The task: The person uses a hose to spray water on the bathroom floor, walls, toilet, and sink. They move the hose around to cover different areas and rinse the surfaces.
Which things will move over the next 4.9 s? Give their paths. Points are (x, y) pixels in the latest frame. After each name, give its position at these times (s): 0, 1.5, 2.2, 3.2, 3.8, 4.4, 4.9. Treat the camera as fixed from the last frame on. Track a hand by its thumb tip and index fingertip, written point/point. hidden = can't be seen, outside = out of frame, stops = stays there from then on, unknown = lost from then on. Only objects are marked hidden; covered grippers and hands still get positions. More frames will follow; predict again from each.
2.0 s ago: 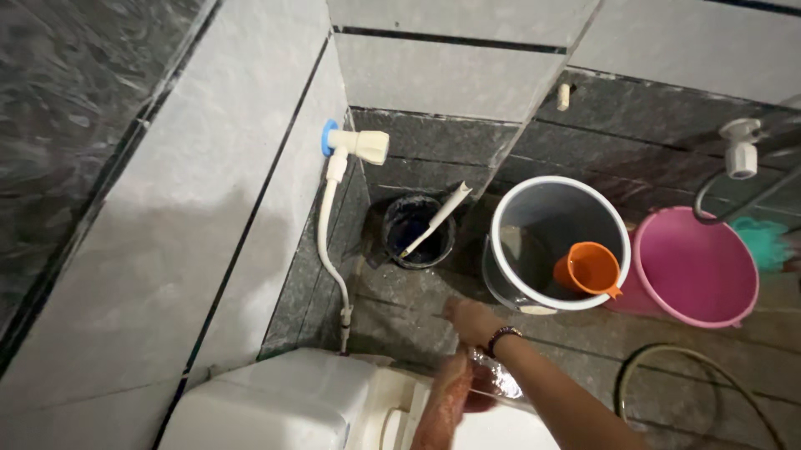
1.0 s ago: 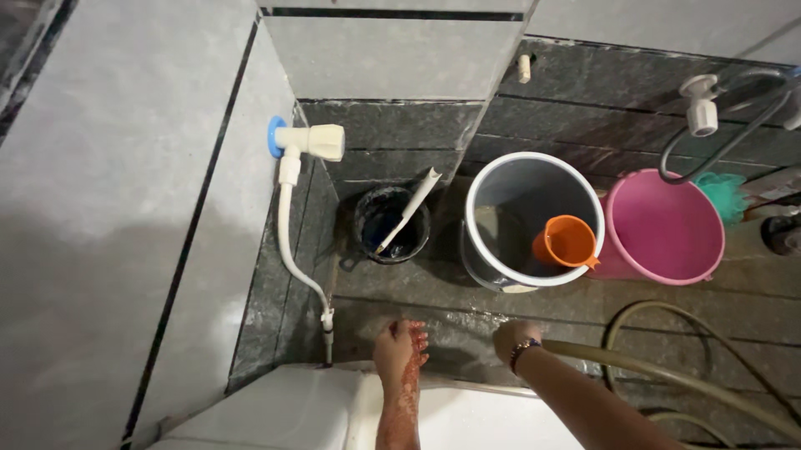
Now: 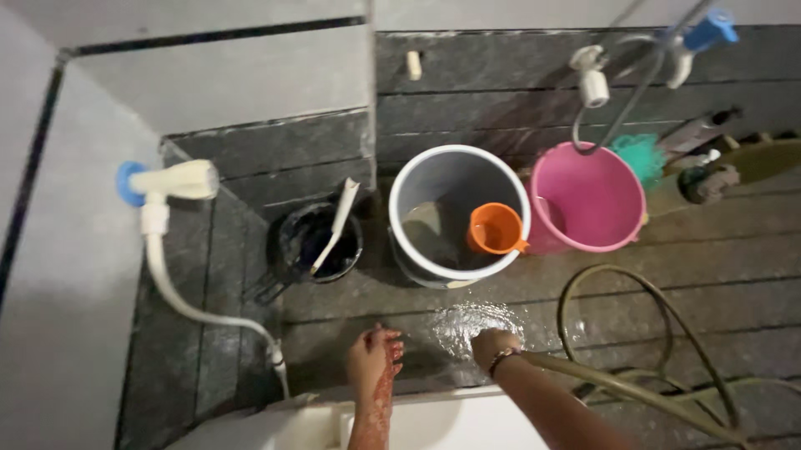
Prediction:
olive green hose: (626, 387) (641, 414) (621, 371) (735, 417) (718, 448) outside outside
left hand: (378, 327)/(394, 335) (385, 319)/(398, 329) (368, 322)/(380, 332) (399, 343)/(408, 357) (457, 395)/(461, 417) outside outside
right hand: (481, 348)/(484, 349) (495, 338)/(496, 343) (464, 330)/(465, 331) (561, 418)/(561, 423) outside outside outside

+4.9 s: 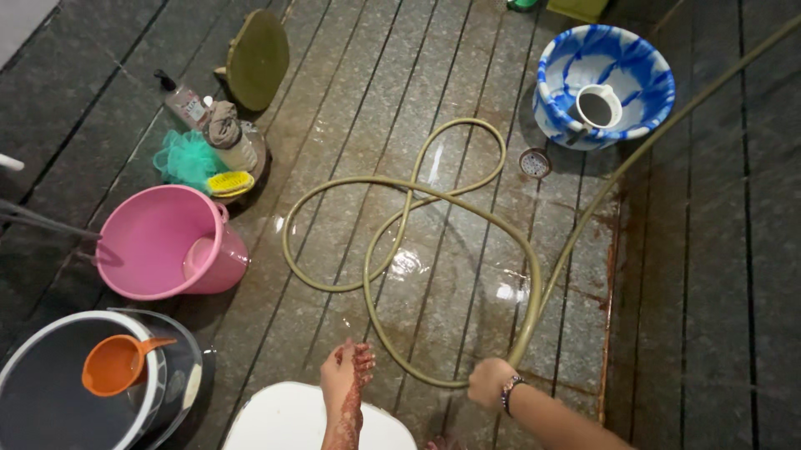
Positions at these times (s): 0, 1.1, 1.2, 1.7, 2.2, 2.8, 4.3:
olive green hose: (457, 201) (477, 169) (484, 165) (494, 183) (488, 208) (457, 235) (422, 216)
left hand: (348, 341)/(365, 349) (408, 298)/(413, 306) (447, 284)/(444, 289) (590, 300)/(603, 289) (624, 349)/(594, 338) (631, 354)/(612, 347) (381, 277)/(373, 283)
right hand: (484, 398)/(491, 398) (609, 352)/(614, 354) (615, 346)/(622, 346) (636, 366)/(641, 353) (659, 366)/(649, 368) (662, 310)/(657, 304) (501, 292)/(499, 281)

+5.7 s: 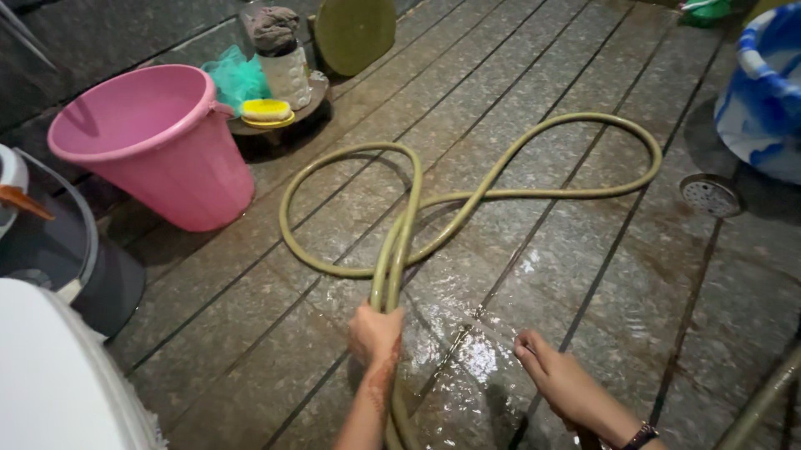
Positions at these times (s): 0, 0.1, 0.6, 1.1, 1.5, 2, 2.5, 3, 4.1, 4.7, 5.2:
olive green hose: (411, 215) (411, 215) (418, 214) (431, 239) (436, 232) (447, 236) (464, 234) (466, 232) (480, 233) (476, 232) (467, 232)
left hand: (401, 308)/(380, 304) (399, 307)/(377, 303) (402, 313)/(371, 305) (411, 328)/(390, 320) (525, 281)/(515, 271) (570, 344)/(560, 333) (577, 336)/(562, 319) (576, 329)/(559, 314) (574, 322)/(559, 307) stops
right hand: (522, 349)/(523, 347) (532, 348)/(531, 347) (603, 356)/(598, 361) (674, 373)/(665, 381) (656, 387)/(658, 392) outside outside outside outside outside outside

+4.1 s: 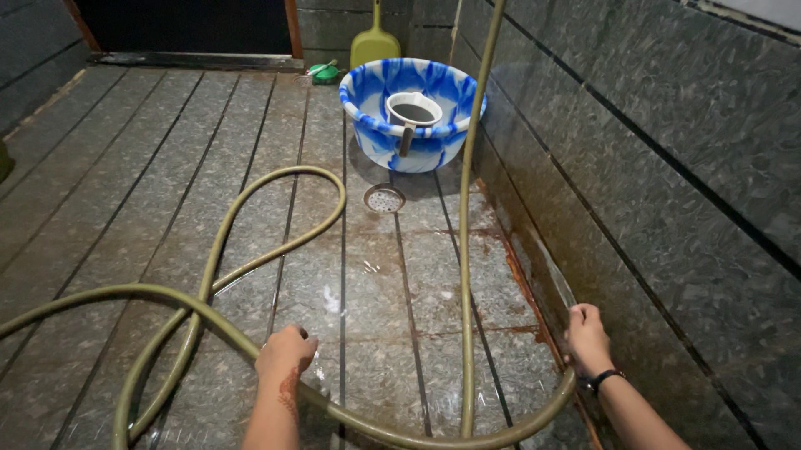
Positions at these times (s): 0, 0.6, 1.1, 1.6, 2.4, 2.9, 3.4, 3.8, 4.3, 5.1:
olive green hose: (206, 310) (202, 311) (198, 315) (197, 316) (198, 319) (203, 314) (210, 307) (205, 314) (195, 328) (191, 341)
right hand: (574, 309)/(572, 311) (551, 313)/(548, 317) (531, 330)/(532, 334) (526, 318)/(528, 318) (516, 305)/(516, 307) (541, 327)/(541, 330) (585, 328)/(586, 332) (551, 334)/(551, 337) (509, 338)/(510, 341) (484, 361)/(487, 366)

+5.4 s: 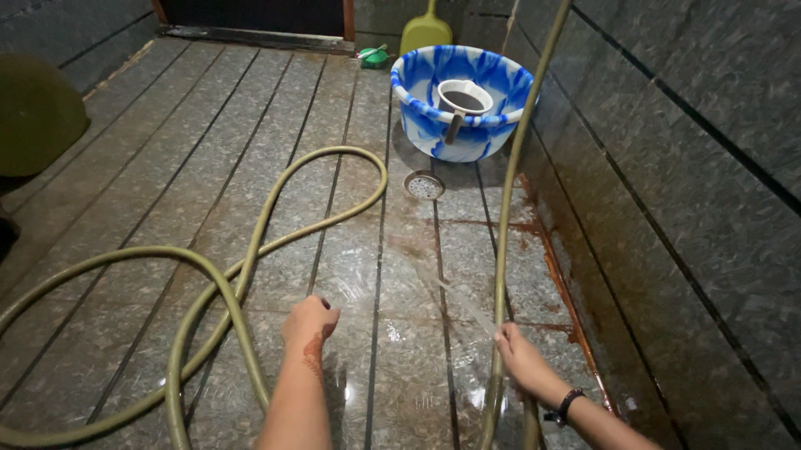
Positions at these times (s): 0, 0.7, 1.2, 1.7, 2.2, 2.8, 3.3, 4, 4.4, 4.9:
olive green hose: (233, 300) (232, 301) (223, 309) (225, 310) (243, 291) (257, 276) stops
right hand: (499, 336)/(500, 338) (496, 325)/(497, 325) (444, 356)/(447, 351) (453, 341)/(454, 338) (519, 293)/(521, 291) (610, 284)/(610, 286) (617, 275)/(617, 278) (610, 281)/(612, 284) (605, 284)/(607, 286) (603, 283)/(602, 285)

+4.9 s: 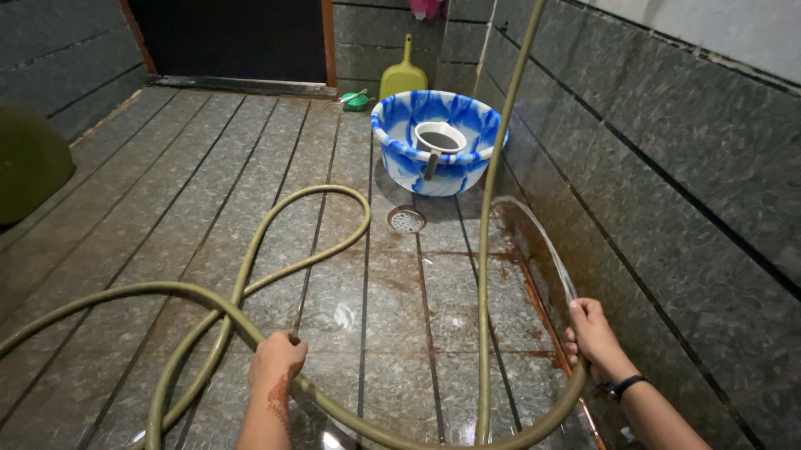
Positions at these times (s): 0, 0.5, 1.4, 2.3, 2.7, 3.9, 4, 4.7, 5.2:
olive green hose: (233, 310) (234, 307) (230, 315) (225, 320) (218, 325) (172, 339) (175, 336) (188, 317) (217, 305)
left hand: (304, 343)/(296, 341) (304, 340)/(298, 339) (304, 341)/(295, 341) (301, 345)/(294, 342) (301, 347)/(294, 345) (192, 398)/(172, 399) (172, 399)/(144, 391) (186, 385)/(182, 386) (189, 340)/(190, 346)
right hand: (572, 306)/(571, 308) (588, 322)/(587, 325) (554, 336)/(553, 342) (538, 347)/(537, 351) (526, 360)/(529, 364) (305, 389)/(304, 371) (305, 382)/(304, 367) (384, 317)/(374, 314) (354, 290)/(359, 288)

